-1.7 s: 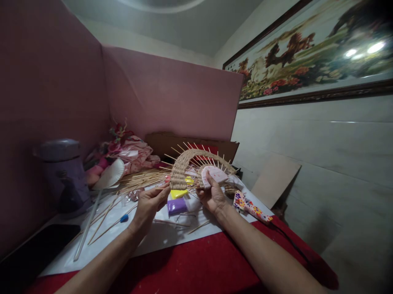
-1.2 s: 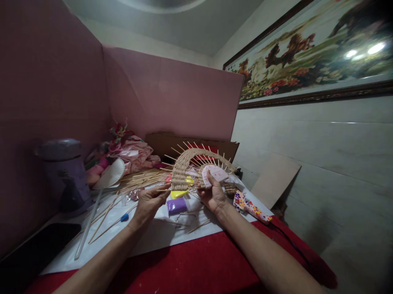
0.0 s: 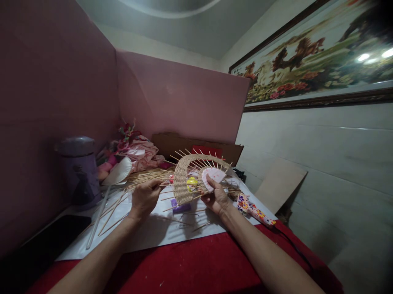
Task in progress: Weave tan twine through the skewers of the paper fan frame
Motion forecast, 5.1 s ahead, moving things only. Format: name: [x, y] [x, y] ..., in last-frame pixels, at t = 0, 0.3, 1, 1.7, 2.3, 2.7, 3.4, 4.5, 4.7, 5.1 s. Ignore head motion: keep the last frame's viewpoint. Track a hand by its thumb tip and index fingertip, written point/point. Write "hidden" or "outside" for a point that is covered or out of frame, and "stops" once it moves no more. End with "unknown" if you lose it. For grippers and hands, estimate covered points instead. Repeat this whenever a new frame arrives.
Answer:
woven skewer fan frame: [200, 174] [200, 176] [197, 178] [196, 177] [193, 180] [193, 182] [193, 182] [194, 180] [197, 175] [197, 174]
tan twine: [165, 184] [163, 183] [167, 184] [166, 185] [163, 181] [160, 180] [161, 180] [167, 188] [170, 186] [173, 182]
left hand: [164, 184]/[165, 184] [161, 181]/[158, 185] [167, 185]/[166, 187] [168, 189]/[169, 186] [163, 183]/[163, 181] [160, 180]/[156, 182] [164, 183]/[161, 182] [171, 187]/[171, 192] [179, 197]/[178, 202] unknown
right hand: [206, 175]/[204, 181] [205, 176]/[203, 181] [203, 177]/[202, 181] [203, 177]/[199, 180] [201, 180]/[197, 181] [201, 181]/[198, 183] [204, 182]/[202, 180] [206, 177]/[199, 182] [209, 173]/[200, 181] [210, 172]/[201, 183]

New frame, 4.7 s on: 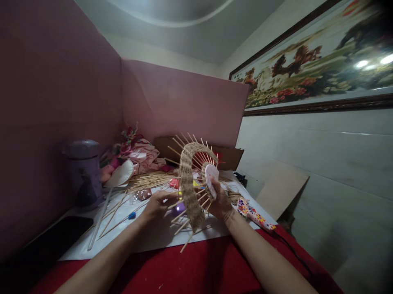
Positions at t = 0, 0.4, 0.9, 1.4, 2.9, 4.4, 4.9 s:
woven skewer fan frame: [198, 178] [197, 178] [223, 162] [241, 164] [239, 166] stops
tan twine: [170, 189] [174, 185] [178, 181] [163, 191] hidden [163, 183] [161, 183]
right hand: [209, 177]/[200, 184] [210, 176]/[201, 186] [232, 169]/[224, 166] [246, 171]/[237, 166] [243, 171]/[236, 168] [241, 171]/[235, 169] [240, 171]/[233, 169]

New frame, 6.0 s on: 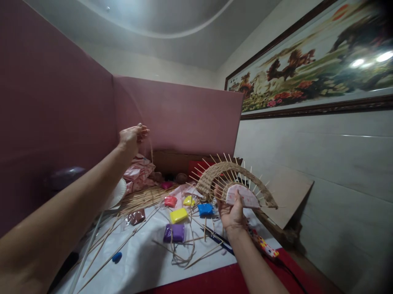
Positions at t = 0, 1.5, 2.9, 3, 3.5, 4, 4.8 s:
woven skewer fan frame: [235, 183] [225, 179] [191, 197] [190, 197] [189, 200] [188, 205] [185, 213]
tan twine: [151, 151] [182, 205] [157, 209] [157, 209] [154, 210] [155, 207] [149, 204]
left hand: [143, 126]/[146, 128] [187, 201]/[189, 198] [167, 200]/[168, 191] [168, 202]/[168, 195] [161, 209]/[165, 202] [158, 207]/[159, 206] [144, 203]/[145, 206]
right hand: [236, 189]/[229, 186] [230, 188]/[222, 184] [202, 201]/[188, 203] [202, 201]/[187, 204] [201, 204]/[188, 208] [201, 207]/[188, 213] [199, 208]/[188, 216]

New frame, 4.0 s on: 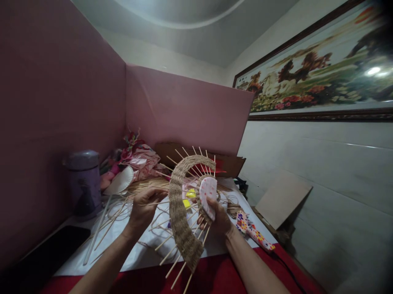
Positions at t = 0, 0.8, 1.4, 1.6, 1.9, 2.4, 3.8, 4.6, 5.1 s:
woven skewer fan frame: [193, 196] [190, 203] [194, 204] [196, 204] [194, 206] [191, 209] [189, 216] [187, 220] [184, 225]
tan twine: [165, 194] [158, 191] [159, 192] [160, 192] [161, 195] [157, 191] [156, 197] [148, 186] [149, 191]
left hand: [167, 194]/[168, 193] [154, 189]/[155, 192] [157, 192]/[156, 192] [158, 191]/[159, 192] [165, 195]/[164, 197] [158, 193]/[158, 192] [162, 195]/[157, 199] [148, 188]/[148, 188] [151, 191]/[145, 193]
right hand: [206, 198]/[192, 203] [204, 199]/[193, 206] [209, 202]/[200, 208] [210, 201]/[202, 209] [209, 203]/[199, 209] [207, 205]/[198, 213] [209, 212]/[201, 219] [209, 216]/[203, 227] [207, 222]/[197, 229]

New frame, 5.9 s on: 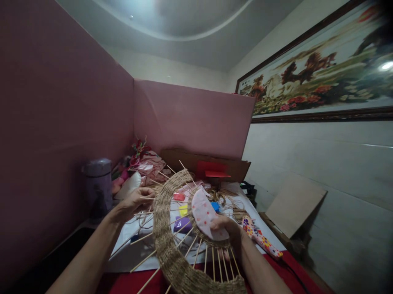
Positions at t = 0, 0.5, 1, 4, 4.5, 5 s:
woven skewer fan frame: [187, 227] [187, 228] [186, 228] [229, 173] [222, 178] [178, 175]
tan twine: [154, 195] [156, 192] [155, 178] hidden hidden hidden
left hand: [157, 199]/[151, 201] [160, 196]/[157, 200] [157, 182]/[154, 184] [195, 198]/[194, 203] [215, 188]/[215, 186] [171, 184]/[173, 182]
right hand: [214, 227]/[200, 230] [211, 229]/[198, 226] [211, 229]/[197, 231] [212, 188]/[208, 184] [200, 187]/[198, 181] [207, 204]/[209, 215]

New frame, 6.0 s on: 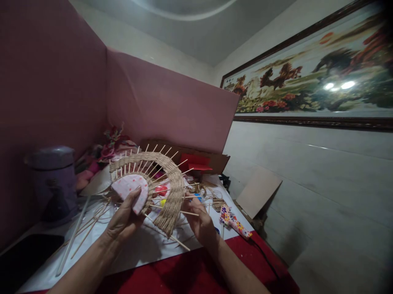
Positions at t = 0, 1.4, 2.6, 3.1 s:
woven skewer fan frame: [149, 181] [155, 181] [166, 178] [163, 179]
tan twine: [186, 198] [190, 233] [199, 235] [194, 234]
left hand: [143, 191]/[143, 188] [153, 196]/[154, 193] [165, 186]/[163, 184] [162, 187]/[162, 184]
right hand: [192, 204]/[185, 198] [192, 244]/[186, 248] [202, 252]/[197, 240] [197, 252]/[192, 236]

